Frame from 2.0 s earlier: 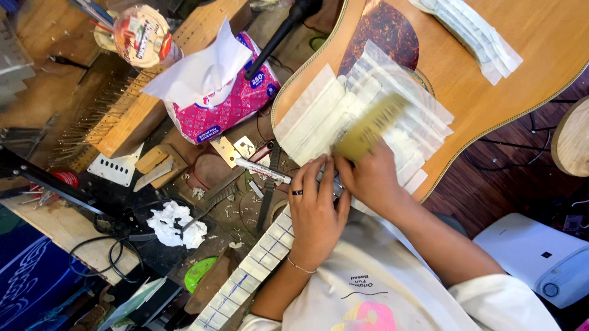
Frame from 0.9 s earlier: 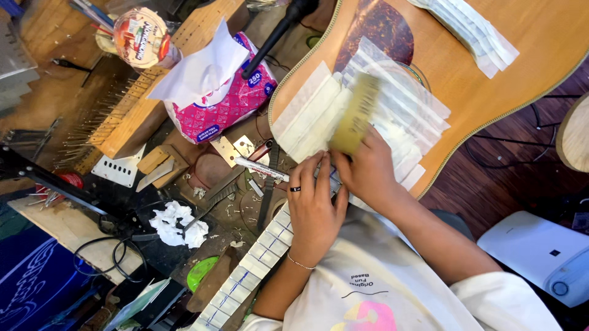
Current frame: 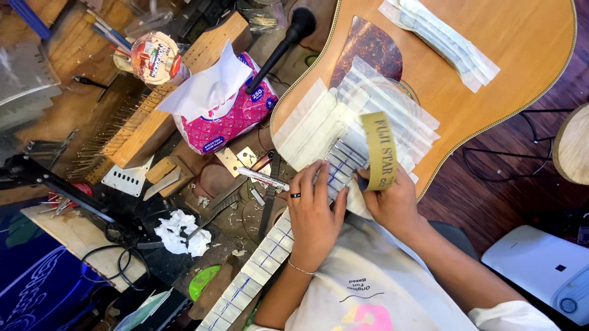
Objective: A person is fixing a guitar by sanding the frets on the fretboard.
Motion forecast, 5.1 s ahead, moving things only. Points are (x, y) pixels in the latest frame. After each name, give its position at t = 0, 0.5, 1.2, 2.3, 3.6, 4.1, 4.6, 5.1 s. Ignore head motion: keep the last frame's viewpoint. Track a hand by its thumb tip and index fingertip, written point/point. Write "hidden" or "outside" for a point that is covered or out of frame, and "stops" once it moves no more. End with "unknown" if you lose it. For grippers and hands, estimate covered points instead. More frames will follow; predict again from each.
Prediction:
yellow-backed sandpaper strip: (380, 150) (382, 144) (398, 146) (378, 150) (387, 139) (384, 142) (384, 146) (388, 137)
right hand: (361, 177)/(362, 171) (360, 178)/(361, 172) (363, 179)/(362, 175) (363, 178)/(363, 174) (351, 170)/(358, 168) (357, 173)/(362, 175) stops

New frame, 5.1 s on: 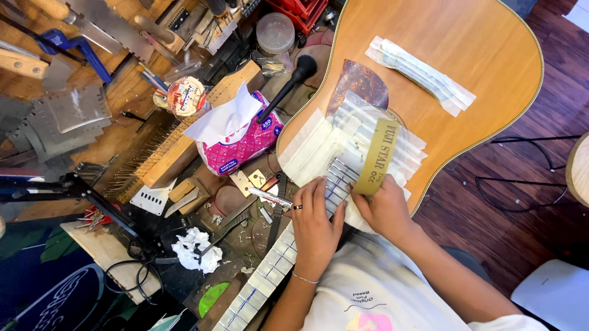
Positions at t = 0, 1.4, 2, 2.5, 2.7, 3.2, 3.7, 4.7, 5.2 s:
yellow-backed sandpaper strip: (378, 156) (330, 135) (330, 138) (337, 163) (287, 178) (249, 298) outside outside (336, 254)
left hand: (343, 202)/(326, 179) (342, 203)/(323, 178) (343, 203)/(324, 178) (304, 206)/(302, 193) (266, 230)/(271, 220) outside outside outside (281, 300)/(268, 296)
right hand: (353, 190)/(360, 191) (323, 170)/(332, 167) (326, 168)/(334, 166) (308, 203)/(304, 197) (272, 241)/(271, 234) outside outside outside (292, 309)/(266, 309)

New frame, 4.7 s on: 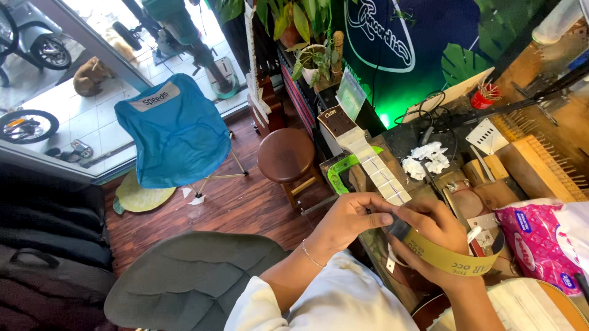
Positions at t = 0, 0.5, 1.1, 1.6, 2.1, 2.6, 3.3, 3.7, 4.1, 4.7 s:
yellow-backed sandpaper strip: (446, 259) outside outside outside outside outside outside outside outside outside
left hand: (392, 220)/(396, 210) (478, 254)/(474, 241) (553, 317)/(561, 316) (541, 325)/(551, 315) outside/(551, 330) outside outside outside outside outside
right hand: (395, 234)/(399, 209) (476, 262)/(496, 246) (549, 327)/(584, 326) (538, 324)/(576, 323) outside outside outside outside outside outside

